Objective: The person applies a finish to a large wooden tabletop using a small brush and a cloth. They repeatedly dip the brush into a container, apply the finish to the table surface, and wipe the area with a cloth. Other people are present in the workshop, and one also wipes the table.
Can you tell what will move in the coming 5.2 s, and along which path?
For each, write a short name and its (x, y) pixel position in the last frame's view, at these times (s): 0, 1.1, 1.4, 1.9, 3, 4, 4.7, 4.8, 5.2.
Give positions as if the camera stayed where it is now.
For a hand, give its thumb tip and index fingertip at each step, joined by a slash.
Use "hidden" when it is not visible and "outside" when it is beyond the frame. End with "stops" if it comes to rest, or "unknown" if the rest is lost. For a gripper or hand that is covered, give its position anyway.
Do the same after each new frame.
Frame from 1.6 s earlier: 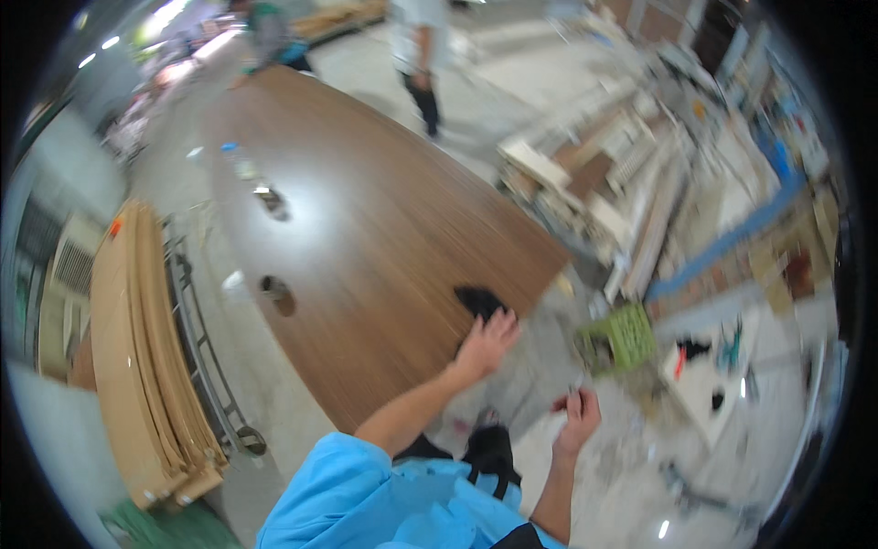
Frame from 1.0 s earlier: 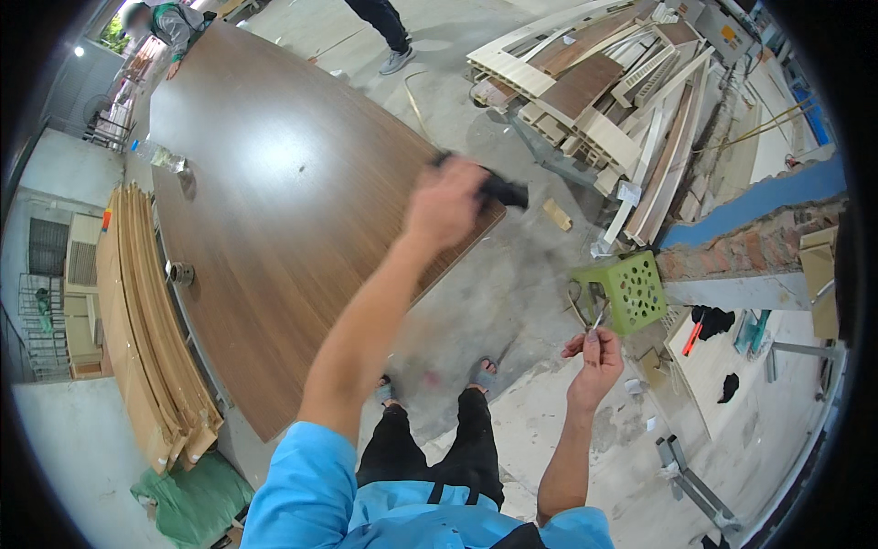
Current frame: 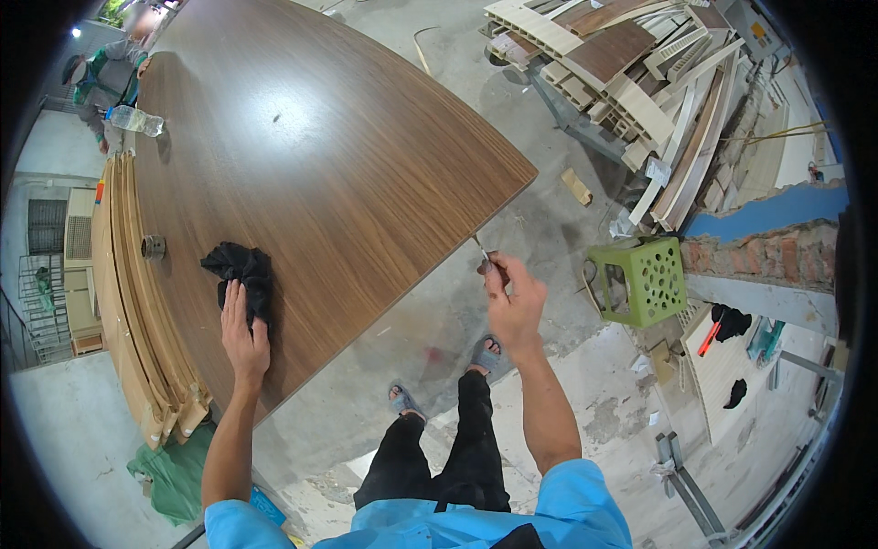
black cloth: (243, 272) (236, 283) (240, 278) (243, 288) (312, 431) (345, 435) (341, 442) (330, 437) (316, 424)
small thin brush: (483, 251) (528, 215) (441, 295) (396, 341) (274, 400) (333, 380) (135, 312) (264, 382) (392, 361)
left hand: (256, 318)/(240, 283) (248, 329)/(235, 296) (250, 324)/(236, 290) (250, 325)/(238, 299) (301, 433)/(306, 429) (319, 425)/(329, 422) (308, 432)/(310, 422) (297, 430)/(300, 421) (290, 429)/(298, 423)
right hand: (487, 267)/(488, 259) (531, 233)/(532, 226) (454, 300)/(450, 292) (408, 340)/(407, 334) (281, 410)/(281, 407) (338, 393)/(335, 389) (165, 335)/(160, 333) (271, 391)/(269, 384) (405, 376)/(402, 371)

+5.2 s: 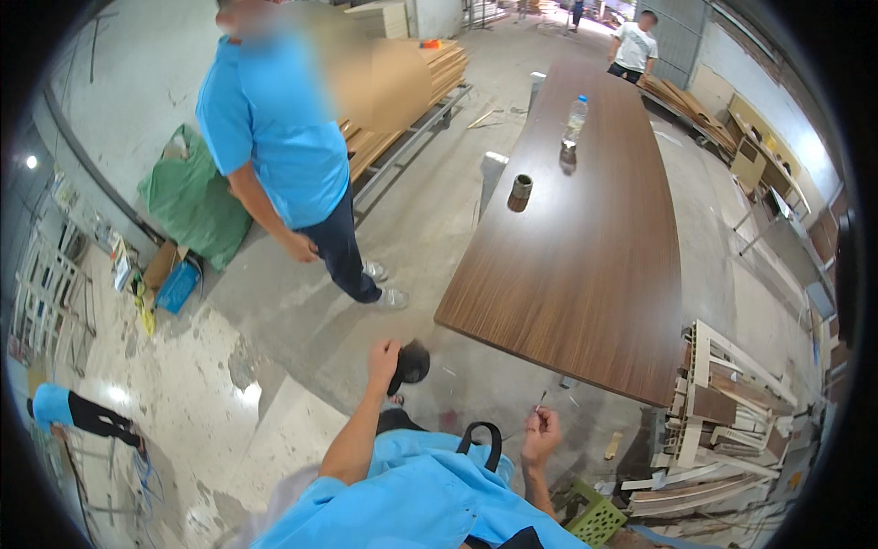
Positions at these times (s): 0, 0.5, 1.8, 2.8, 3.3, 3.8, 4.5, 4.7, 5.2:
black cloth: (412, 364) (417, 398) (431, 323) (429, 319) (440, 265) (442, 266) (445, 256) stops
small thin brush: (540, 402) (555, 358) (506, 392) (490, 384) (501, 388) (513, 391) (471, 381) (442, 356) (436, 347)
left hand: (398, 343)/(398, 346) (407, 376)/(407, 378) (450, 301)/(451, 303) (446, 304)/(445, 304) (471, 272)/(470, 266) (474, 285)/(472, 282) (472, 278)/(470, 274) (475, 277)/(474, 272) (476, 276)/(477, 270)
right hand: (535, 413)/(536, 410) (551, 367)/(550, 370) (490, 392)/(497, 393) (473, 388)/(479, 388) (488, 412)/(500, 410) (506, 394)/(504, 396) (462, 384)/(466, 383) (434, 365)/(437, 364) (427, 352)/(431, 351)

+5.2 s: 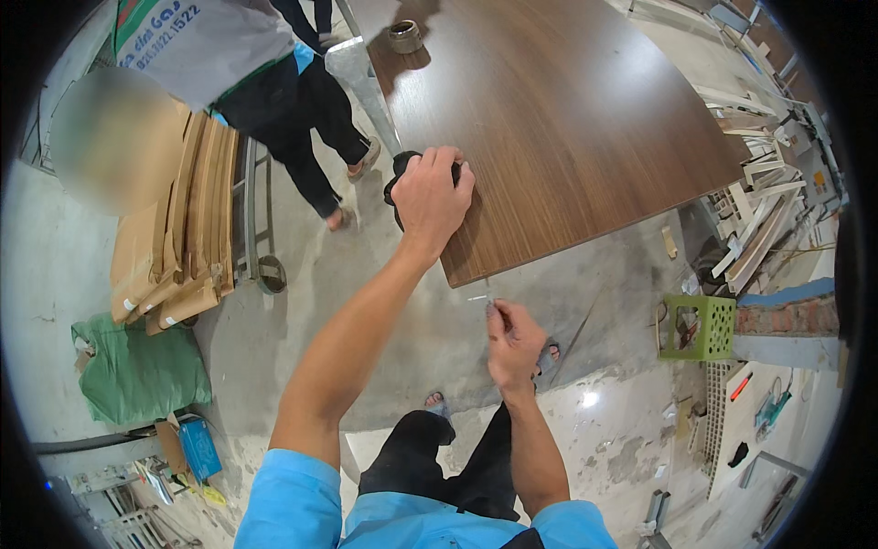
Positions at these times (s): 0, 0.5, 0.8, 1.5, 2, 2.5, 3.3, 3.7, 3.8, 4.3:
black cloth: (405, 169) (404, 168) (403, 168) (431, 175) (430, 178) (418, 180) (396, 178) (387, 183) (384, 185) (358, 184)
small thin brush: (488, 296) (442, 313) (456, 313) (560, 275) (592, 257) (632, 241) (624, 246) (653, 230) (671, 228) (723, 200)
left hand: (463, 167)/(455, 158) (462, 168)/(454, 159) (459, 168)/(454, 161) (449, 170)/(442, 161) (447, 174)/(442, 169) (434, 176)/(431, 171) (410, 183)/(399, 166) (400, 186)/(388, 171) (394, 189)/(384, 173) (371, 185)/(345, 164)
right hand: (485, 313)/(488, 307) (460, 325)/(462, 319) (458, 326)/(460, 319) (549, 285)/(555, 279) (578, 270)/(583, 264) (627, 250)/(630, 245) (636, 254)/(641, 250) (664, 239)/(667, 236) (673, 233)/(676, 230) (720, 211)/(720, 209)

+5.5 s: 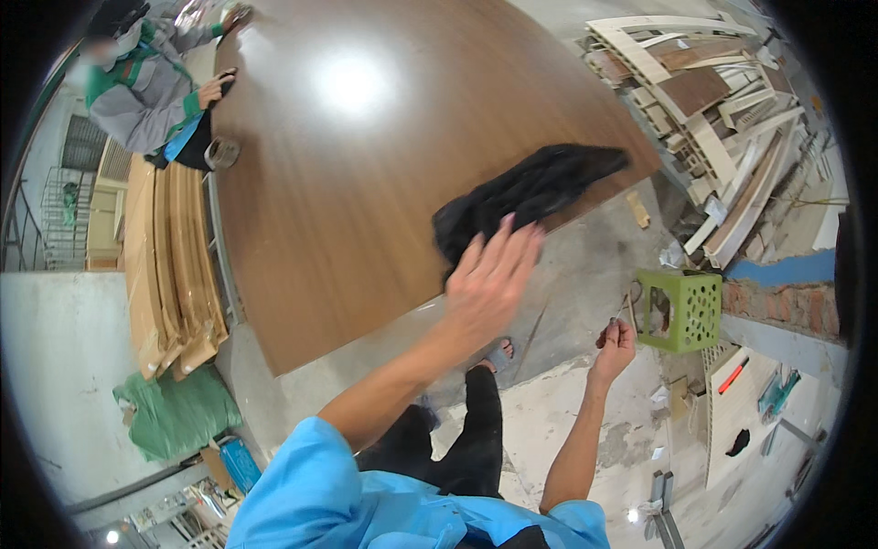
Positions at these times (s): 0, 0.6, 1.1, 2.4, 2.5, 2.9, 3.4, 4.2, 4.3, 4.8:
black cloth: (521, 195) (279, 377) (326, 368) (319, 375) (301, 368) (306, 349) (293, 379) (325, 387) (329, 385) (322, 378)
small thin brush: (617, 313) (503, 355) (354, 363) (348, 377) (382, 369) (435, 368) (459, 371) (441, 368) (435, 365) (437, 356)
left hand: (514, 273)/(525, 238) (288, 387)/(282, 375) (310, 376)/(319, 372) (310, 378)/(316, 373) (297, 379)/(297, 372) (336, 374)/(331, 361) (308, 363)/(311, 354) (321, 366)/(318, 355) (319, 364)/(319, 354) (314, 361)/(316, 355)
right hand: (612, 321)/(608, 323) (499, 368)/(499, 367) (360, 380)/(361, 375) (350, 386)/(351, 382) (381, 385)/(384, 381) (435, 383)/(437, 380) (457, 385)/(459, 386) (438, 380)/(440, 379) (435, 377)/(436, 379) (437, 369)/(438, 369)

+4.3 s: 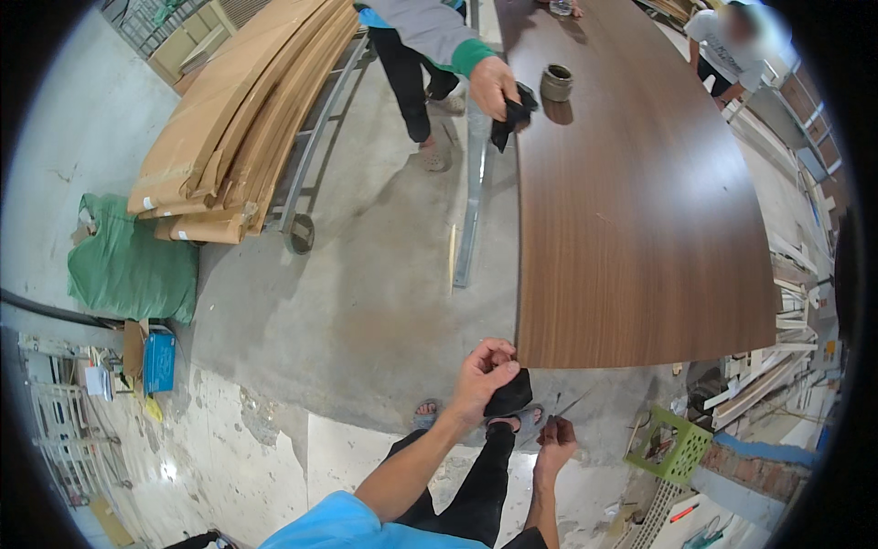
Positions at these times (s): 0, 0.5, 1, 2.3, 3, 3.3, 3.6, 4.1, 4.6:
black cloth: (509, 393) (500, 381) (509, 386) (480, 420) (651, 310) (765, 332) (621, 235) (702, 269) (612, 184)
small thin brush: (556, 409) (556, 401) (558, 403) (568, 431) (700, 442) (736, 466) (762, 420) (790, 314) (798, 300)
left hand: (516, 365)/(510, 353) (508, 358)/(499, 350) (506, 363)/(495, 350) (469, 408)/(481, 411) (648, 370)/(646, 366) (762, 355)/(761, 354) (589, 269)/(587, 254) (675, 259)/(672, 257) (567, 135)/(525, 142)
right hand: (551, 420)/(548, 422) (550, 413)/(547, 413) (554, 415)/(550, 416) (563, 438)/(559, 441) (696, 447)/(692, 448) (734, 459)/(732, 458) (765, 417)/(763, 417) (790, 311)/(787, 312) (799, 294)/(797, 295)

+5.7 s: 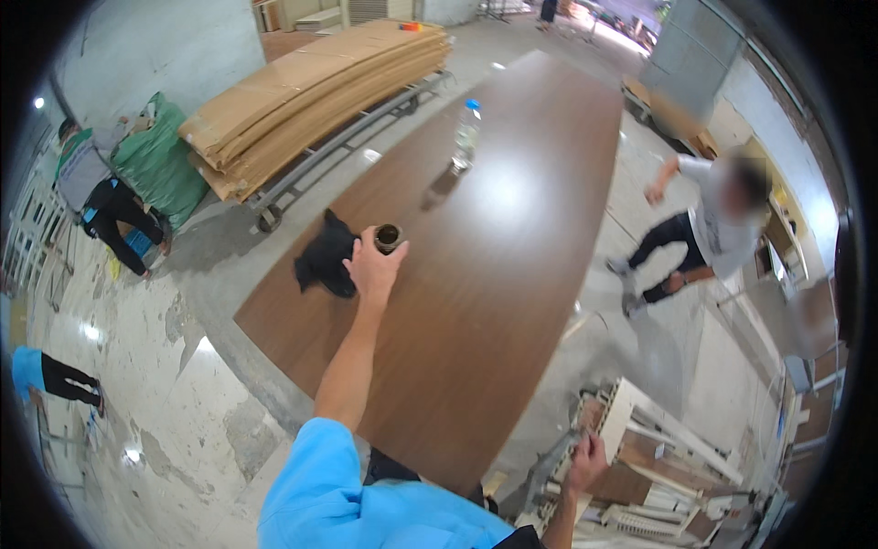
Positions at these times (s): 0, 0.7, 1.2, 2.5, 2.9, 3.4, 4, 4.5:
small thin brush: (589, 428) (557, 431) (554, 433) (647, 393) (649, 345) (649, 359) (645, 344) (644, 344)
small round finish container: (388, 239) (483, 488) (476, 460) (448, 332) stops
left hand: (406, 247)/(377, 230) (491, 484)/(459, 463) (482, 457)/(450, 440) (544, 222)/(536, 204) (547, 225)/(542, 208) (553, 218)/(543, 204) (569, 186)/(559, 174) (563, 203)/(557, 191)
right hand: (585, 438)/(583, 435) (561, 443)/(558, 441) (552, 441)/(549, 439) (649, 389)/(648, 390) (650, 342)/(650, 343) (648, 356)/(648, 358) (646, 339)/(646, 341) (644, 339)/(644, 342)

